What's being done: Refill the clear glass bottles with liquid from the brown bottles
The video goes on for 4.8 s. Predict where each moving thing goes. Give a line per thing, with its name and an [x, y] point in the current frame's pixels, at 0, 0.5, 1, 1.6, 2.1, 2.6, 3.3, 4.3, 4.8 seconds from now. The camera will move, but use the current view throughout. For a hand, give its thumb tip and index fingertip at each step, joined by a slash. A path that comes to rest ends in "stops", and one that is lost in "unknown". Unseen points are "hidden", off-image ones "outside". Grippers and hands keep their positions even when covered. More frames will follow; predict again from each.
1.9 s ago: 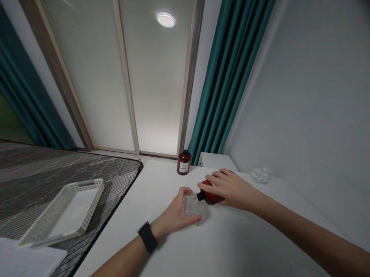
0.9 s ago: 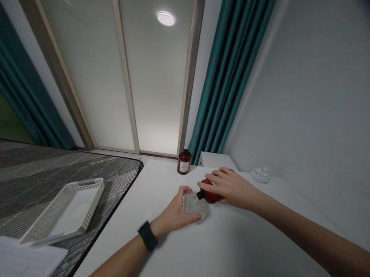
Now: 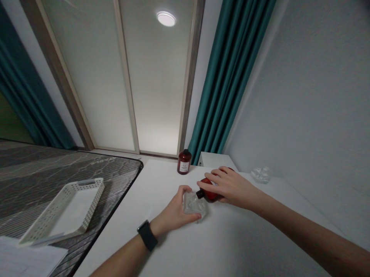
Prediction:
right hand: [215, 196]/[199, 184] [215, 195]/[199, 184] [215, 195]/[199, 184] [214, 194]/[199, 184] [214, 194]/[199, 185] [215, 193]/[199, 185] [213, 203]/[199, 184] [206, 187]/[212, 169] [217, 200]/[208, 187]

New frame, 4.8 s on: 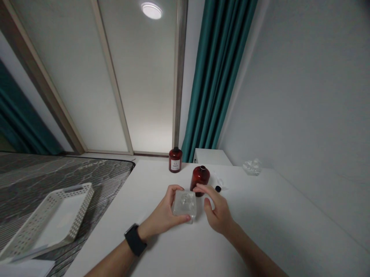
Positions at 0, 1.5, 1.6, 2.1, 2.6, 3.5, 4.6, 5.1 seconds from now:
clear square glass bottle: [185, 205] [185, 204] [184, 204] [184, 206] [185, 209] [184, 212] [184, 213] [187, 215]
left hand: [191, 218]/[183, 192] [191, 218]/[182, 195] [191, 218]/[182, 195] [188, 217]/[182, 196] [191, 204]/[185, 199] [190, 211]/[185, 205] [189, 210]/[174, 215] [190, 210]/[176, 221]
right hand: [206, 198]/[196, 185] [189, 218]/[190, 190] [189, 218]/[189, 191] [191, 221]/[189, 195] [186, 223]/[186, 198] [180, 228]/[185, 202] [181, 231]/[189, 191] [192, 228]/[190, 192]

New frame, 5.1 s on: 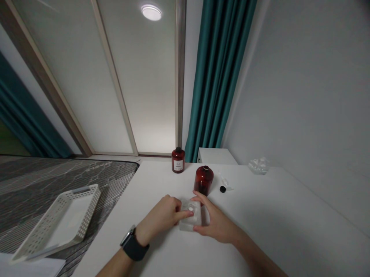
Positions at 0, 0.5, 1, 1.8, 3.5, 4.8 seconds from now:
white pump dispenser head: [225, 182] [225, 182] [225, 182] [231, 185] [211, 201] [192, 201]
left hand: [193, 212]/[180, 223] [184, 203]/[177, 207] [184, 196]/[183, 202] [185, 199]/[188, 198] [182, 197]/[188, 197] [191, 206]/[189, 202]
right hand: [196, 230]/[193, 193] [200, 232]/[194, 194] [232, 182]/[226, 178] [228, 187]/[224, 178] [214, 199]/[205, 197] [193, 206]/[194, 202]

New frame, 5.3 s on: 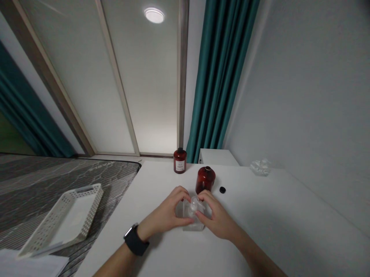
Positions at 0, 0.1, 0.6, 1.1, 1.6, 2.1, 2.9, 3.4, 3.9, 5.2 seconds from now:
clear square glass bottle: [194, 217] [193, 217] [193, 212] stops
white pump dispenser head: [194, 205] [194, 204] [193, 200] [194, 196] stops
left hand: [193, 220]/[192, 205] [191, 227]/[191, 204] [189, 217]/[191, 201] [192, 213]/[193, 199] stops
right hand: [197, 212]/[196, 206] [197, 212]/[196, 206] [196, 206]/[196, 202] [195, 202]/[195, 198] [194, 203]/[192, 197] [194, 204]/[192, 197] [194, 201]/[191, 198] [193, 202]/[193, 197] [192, 204]/[193, 197] [197, 198]/[198, 191]

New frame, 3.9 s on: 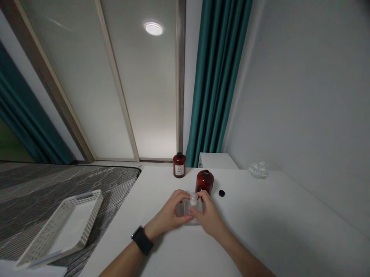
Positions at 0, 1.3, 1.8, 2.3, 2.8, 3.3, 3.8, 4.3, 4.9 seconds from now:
left hand: [193, 217]/[193, 202] [193, 218]/[193, 203] [193, 218]/[192, 202] [193, 217]/[193, 200] [193, 217]/[193, 202] [190, 217]/[189, 190] [193, 218]/[193, 199] stops
right hand: [192, 207]/[193, 201] [197, 202]/[198, 195] [196, 206]/[198, 187] [196, 206]/[196, 190] [199, 205]/[199, 187] [197, 208]/[196, 189] [193, 207]/[188, 200] [194, 208]/[190, 204] [194, 208]/[192, 204]

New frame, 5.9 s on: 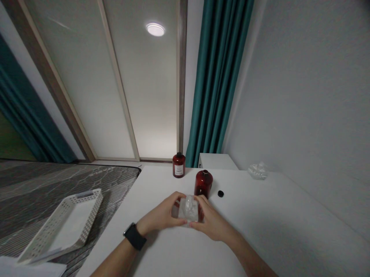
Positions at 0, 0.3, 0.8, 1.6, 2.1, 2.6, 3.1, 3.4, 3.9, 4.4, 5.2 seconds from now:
clear square glass bottle: [188, 212] [190, 212] [232, 204] [265, 196] [269, 185] [266, 181] [265, 179] [265, 179] [268, 182] stops
uncapped brown bottle: [203, 185] [203, 185] [203, 185] [203, 185] [203, 185] [203, 185] [203, 185] [203, 185] [203, 185] [203, 185] [195, 187]
white pump dispenser head: [190, 202] [191, 202] [238, 196] [271, 189] [272, 178] [271, 174] stops
left hand: [186, 223]/[189, 201] [189, 226]/[189, 201] [194, 213]/[198, 213] [244, 218]/[253, 204] [256, 201]/[255, 191] [257, 205]/[257, 197] [257, 204]/[257, 195] [257, 204]/[258, 197] [253, 200]/[256, 204] [252, 182]/[256, 187] [198, 188]/[196, 170]
right hand: [190, 224]/[188, 200] [192, 224]/[189, 201] [239, 213]/[235, 195] [262, 199]/[270, 192] [267, 190]/[275, 181] [264, 184]/[274, 176] [264, 183]/[273, 174] [263, 183]/[273, 174] [275, 185]/[277, 181] [246, 180]/[245, 174] [209, 196]/[204, 184]

